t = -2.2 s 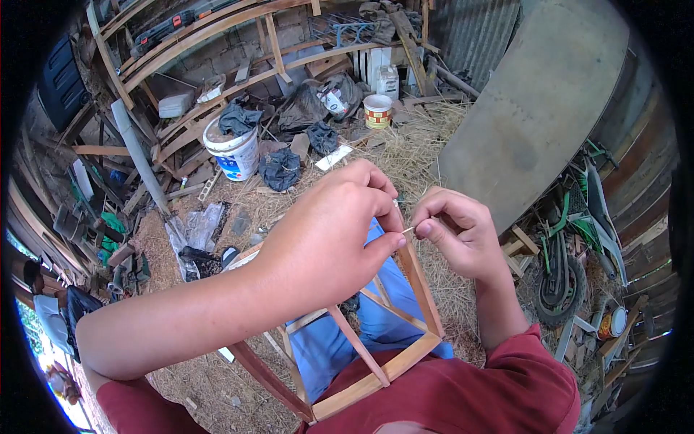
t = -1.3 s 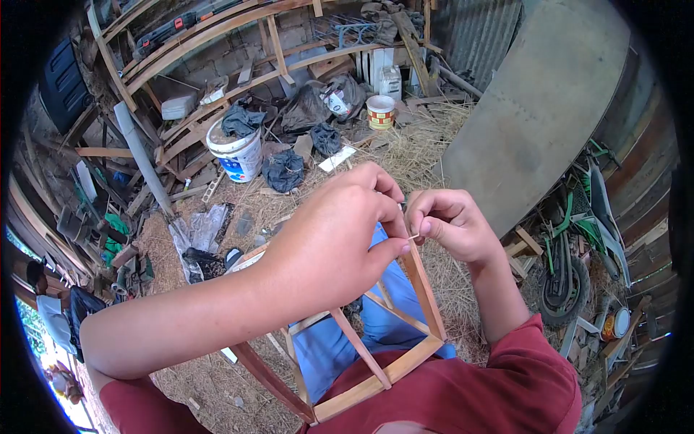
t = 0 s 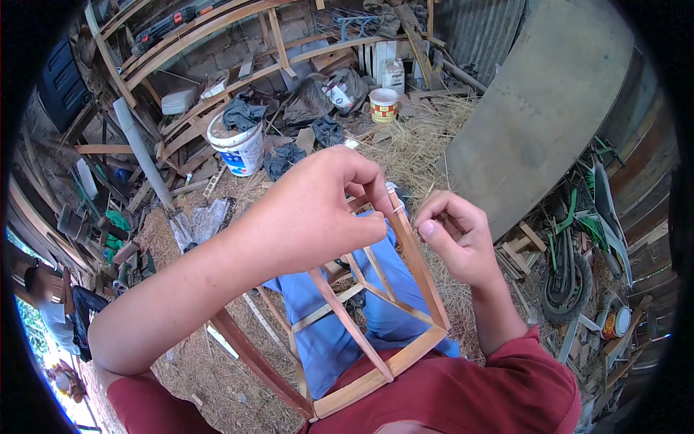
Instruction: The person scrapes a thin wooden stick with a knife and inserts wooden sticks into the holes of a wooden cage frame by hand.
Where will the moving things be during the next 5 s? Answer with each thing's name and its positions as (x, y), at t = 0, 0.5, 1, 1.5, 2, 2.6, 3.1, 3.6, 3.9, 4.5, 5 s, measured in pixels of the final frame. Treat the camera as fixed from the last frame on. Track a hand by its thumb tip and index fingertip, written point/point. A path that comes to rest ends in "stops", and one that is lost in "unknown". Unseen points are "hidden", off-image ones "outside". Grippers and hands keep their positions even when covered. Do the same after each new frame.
wooden cage frame: (331, 302) (329, 297) (334, 274) (394, 313) (360, 293) (365, 287) (377, 286) (371, 287) (371, 290) (364, 297) (368, 300)
thin wooden stick: (395, 212) (292, 262) (293, 205) (350, 329) (339, 317) (326, 317) (331, 314) (327, 316) (326, 310) (341, 307) (349, 310)
left hand: (377, 226)/(378, 215) (377, 216)/(373, 175) (314, 169)/(305, 132) (304, 287)/(306, 256) (288, 274)/(297, 254) (283, 256)/(294, 263) (233, 242)/(296, 250) (244, 249)/(301, 252) (252, 249)/(304, 256) (250, 245)/(299, 260) (253, 246)/(298, 266)
right hand: (419, 227)/(423, 223) (404, 262)/(407, 238) (382, 167)/(364, 147) (340, 215)/(316, 211) (334, 292)/(319, 276) (361, 316)/(325, 314) (350, 283)/(307, 284) (314, 265)/(286, 259) (315, 261)/(295, 254) (328, 252)/(320, 244) (333, 258)/(330, 248)

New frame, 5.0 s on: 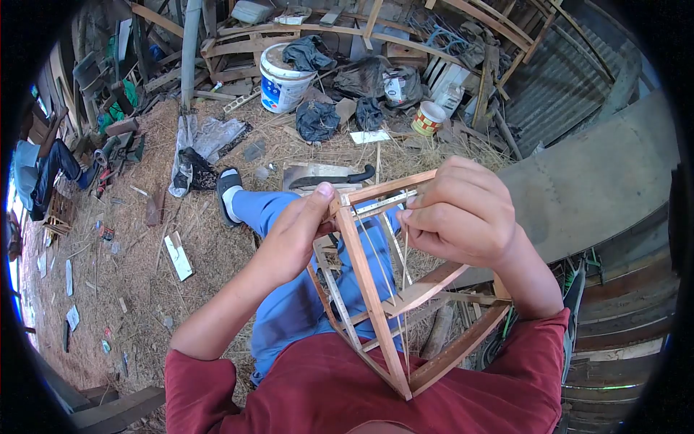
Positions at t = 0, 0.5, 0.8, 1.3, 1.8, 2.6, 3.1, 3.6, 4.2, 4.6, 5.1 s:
thin wooden stick: (404, 282) (398, 282) (395, 284) (394, 295) (399, 291) (400, 290) (399, 288) (396, 288) (394, 285) (392, 277) (394, 280)
left hand: (323, 177)/(349, 219) (321, 176)/(343, 220) (319, 179)/(339, 222) (322, 181)/(346, 217) (324, 181)/(355, 200) (326, 183)/(356, 200) (323, 183)/(355, 202) (317, 179)/(354, 194) (316, 179)/(355, 195) (316, 173)/(357, 193) (313, 174)/(351, 194)
right hand: (408, 228)/(421, 217) (395, 227)/(404, 221) (391, 231)/(401, 223) (385, 245)/(396, 234) (396, 236)/(401, 225) (389, 234)/(392, 221) (388, 233)/(394, 223) (393, 233)/(391, 220) (387, 231)/(390, 221) (383, 222)/(392, 212) (388, 225)/(386, 212)

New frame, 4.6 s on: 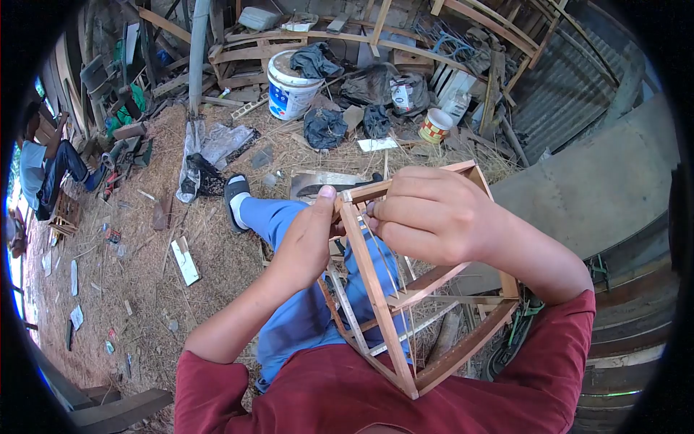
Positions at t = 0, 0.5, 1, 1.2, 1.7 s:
left hand: (324, 184)/(365, 204) (322, 185)/(359, 204) (330, 190)/(360, 211) (319, 192)/(349, 215) (317, 190)/(345, 218)
right hand: (391, 233)/(400, 225) (396, 236)/(394, 224) (409, 244)/(406, 230) (413, 248)/(413, 236) (399, 271)/(400, 279)

